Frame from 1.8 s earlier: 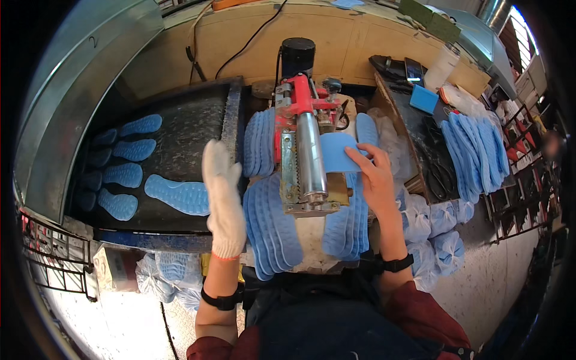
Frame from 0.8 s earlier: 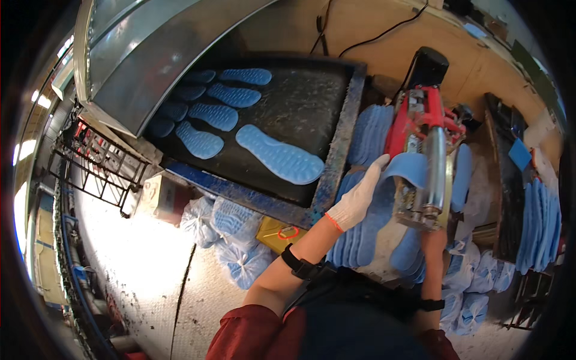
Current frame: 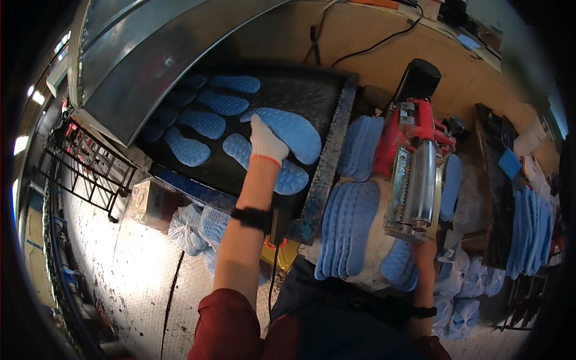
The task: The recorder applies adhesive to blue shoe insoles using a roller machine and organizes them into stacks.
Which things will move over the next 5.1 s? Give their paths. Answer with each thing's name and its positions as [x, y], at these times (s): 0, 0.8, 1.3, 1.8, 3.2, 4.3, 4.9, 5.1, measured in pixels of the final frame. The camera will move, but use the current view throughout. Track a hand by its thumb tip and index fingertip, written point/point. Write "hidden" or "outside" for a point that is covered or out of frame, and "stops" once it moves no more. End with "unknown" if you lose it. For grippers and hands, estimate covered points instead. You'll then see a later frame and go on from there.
blue shoe insole: [396, 256] [444, 215] [419, 184] [390, 174] [283, 107] stops
blue shoe insole: hidden hidden hidden hidden [402, 262] [425, 179] [385, 174] [369, 192]
left hand: [266, 116]/[267, 117] [324, 155]/[327, 135] [404, 139]/[394, 111] [359, 159]/[368, 150] [272, 85]/[263, 86] [395, 144]/[394, 120] [355, 163]/[369, 158] [350, 184]/[364, 183]
right hand: [413, 235]/[418, 228] [449, 223]/[455, 209] [452, 219]/[455, 208] [412, 234]/[413, 226] [418, 234]/[421, 221] [443, 205]/[451, 181] [404, 235]/[433, 220] [413, 235]/[435, 217]

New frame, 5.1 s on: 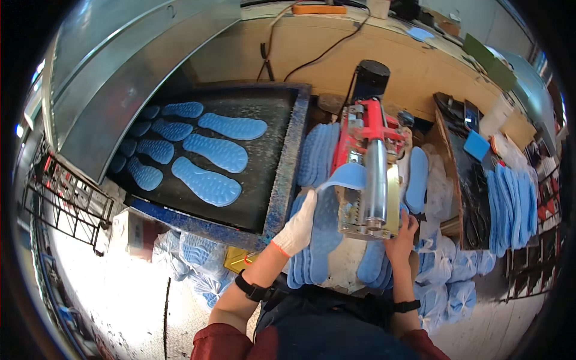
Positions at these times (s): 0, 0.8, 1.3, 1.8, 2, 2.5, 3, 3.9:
blue shoe insole: [328, 198] [241, 101] [271, 112] stops
blue shoe insole: hidden hidden [313, 242] [313, 242] [313, 242] [322, 234] [322, 222] [332, 213]
left hand: [307, 194]/[324, 190] [218, 95]/[236, 103] [311, 179]/[298, 162] [325, 217]/[314, 191] [325, 221]/[316, 195] [317, 197]/[323, 176] [321, 203]/[324, 189] [340, 187]/[341, 181]
right hand: [385, 232]/[405, 211] [385, 234]/[401, 216] [380, 229]/[402, 209] [366, 235]/[383, 216] [367, 235]/[381, 220] [373, 229]/[381, 215] [363, 236]/[361, 230] [361, 238]/[366, 239]

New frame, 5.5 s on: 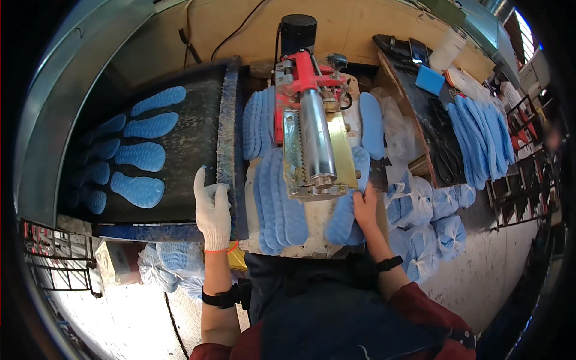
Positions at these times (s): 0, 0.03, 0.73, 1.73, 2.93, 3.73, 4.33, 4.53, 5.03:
blue shoe insole: [349, 200] [349, 201] [375, 169] [323, 147] [203, 174] [186, 181] stops
blue shoe insole: [292, 209] [292, 209] [292, 209] [292, 209] [294, 194] [377, 150] [329, 140] [323, 142] [282, 169]
left hand: [219, 188]/[201, 170] [221, 188]/[201, 170] [213, 192]/[209, 179] [254, 138]/[250, 104] [168, 175]/[181, 165] [200, 197]/[197, 164] [250, 115]/[248, 92] [247, 125]/[246, 102] [258, 172]/[274, 153]
right hand: [357, 192]/[359, 178] [356, 192]/[359, 178] [387, 172]/[389, 151] [368, 174]/[365, 170] [298, 198]/[306, 178] [388, 160]/[384, 140] [369, 163]/[371, 142] [363, 173]/[367, 160] [349, 195]/[357, 175]

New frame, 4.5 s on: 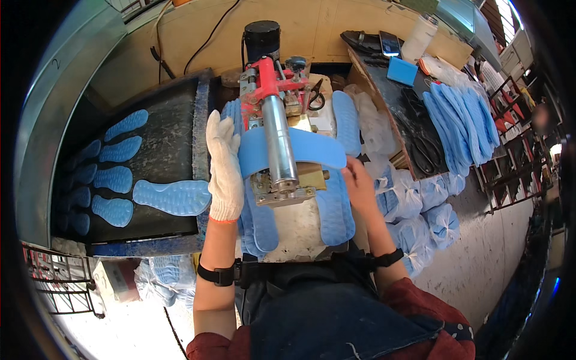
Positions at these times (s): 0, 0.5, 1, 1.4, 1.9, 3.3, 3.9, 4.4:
blue shoe insole: [288, 147] [250, 178] [204, 201] [171, 152] [149, 167] stops
blue shoe insole: [331, 209] [331, 209] [334, 216] [334, 214] [341, 170] [245, 173] [190, 187] [166, 124]
blue shoe insole: [263, 218] [263, 218] [263, 218] [263, 218] [263, 218] hidden [268, 203] [302, 218]
left hand: [209, 139]/[212, 115] [229, 181]/[245, 162] [166, 189]/[184, 170] [141, 151]/[158, 151] [136, 174]/[136, 161] [218, 164]/[239, 151] [167, 180]/[182, 165] [150, 121]/[151, 121]
right hand: [339, 173]/[342, 159] [329, 195]/[335, 175] [332, 195]/[336, 175] [333, 196]/[337, 173] [341, 174]/[342, 162] [327, 190]/[330, 185] [276, 203]/[282, 181] [310, 192]/[311, 183]

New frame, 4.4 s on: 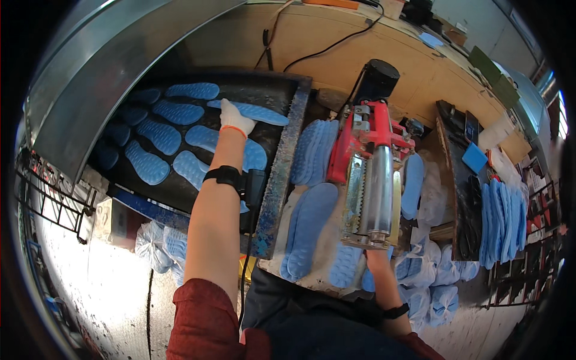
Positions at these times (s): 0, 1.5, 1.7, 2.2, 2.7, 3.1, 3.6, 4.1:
blue shoe insole: [347, 256] [414, 202] [374, 193] [321, 239] [254, 90] [269, 102] stops
blue shoe insole: [311, 227] [311, 227] [311, 227] [311, 227] [311, 227] [311, 227] [311, 227] [312, 246]
left hand: [236, 100]/[235, 100] [336, 154]/[333, 132] [317, 167]/[320, 153] [289, 199]/[318, 205] [235, 81]/[241, 89] [294, 124]/[285, 114] [311, 219]/[304, 187] [326, 232]/[319, 209]
right hand: [360, 235]/[362, 226] [390, 232]/[403, 214] [374, 246]/[394, 228] [377, 232]/[383, 223] [372, 240]/[383, 225] [368, 239]/[384, 222] [367, 237]/[388, 219] [361, 237]/[368, 221]

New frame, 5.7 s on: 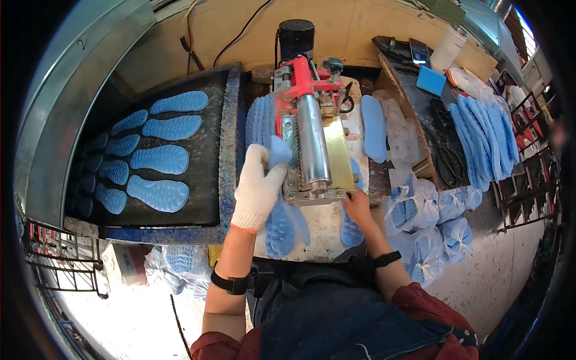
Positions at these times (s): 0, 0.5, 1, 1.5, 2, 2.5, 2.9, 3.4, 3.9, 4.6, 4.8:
blue shoe insole: [284, 184] [277, 186] [284, 189] [283, 193] [278, 220] [311, 237] [383, 173] [333, 147] [318, 151] [269, 216] [235, 200]
left hand: [282, 168]/[270, 164] [279, 175]/[265, 169] [292, 174]/[277, 167] [276, 169]/[278, 157] [257, 211]/[262, 194] [252, 226]/[257, 202] [239, 215]/[238, 193] [230, 190]/[237, 146] [254, 149]/[261, 122] [231, 194]/[262, 182] [196, 196]/[216, 180]
right hand: [339, 193]/[342, 186] [339, 193]/[341, 186] [338, 193]/[340, 187] [340, 192]/[340, 186] [295, 237]/[283, 220] [321, 240]/[307, 227] [385, 197]/[384, 179] [371, 165]/[369, 142] [341, 198]/[345, 190] [299, 201]/[298, 186] [289, 198]/[296, 181]

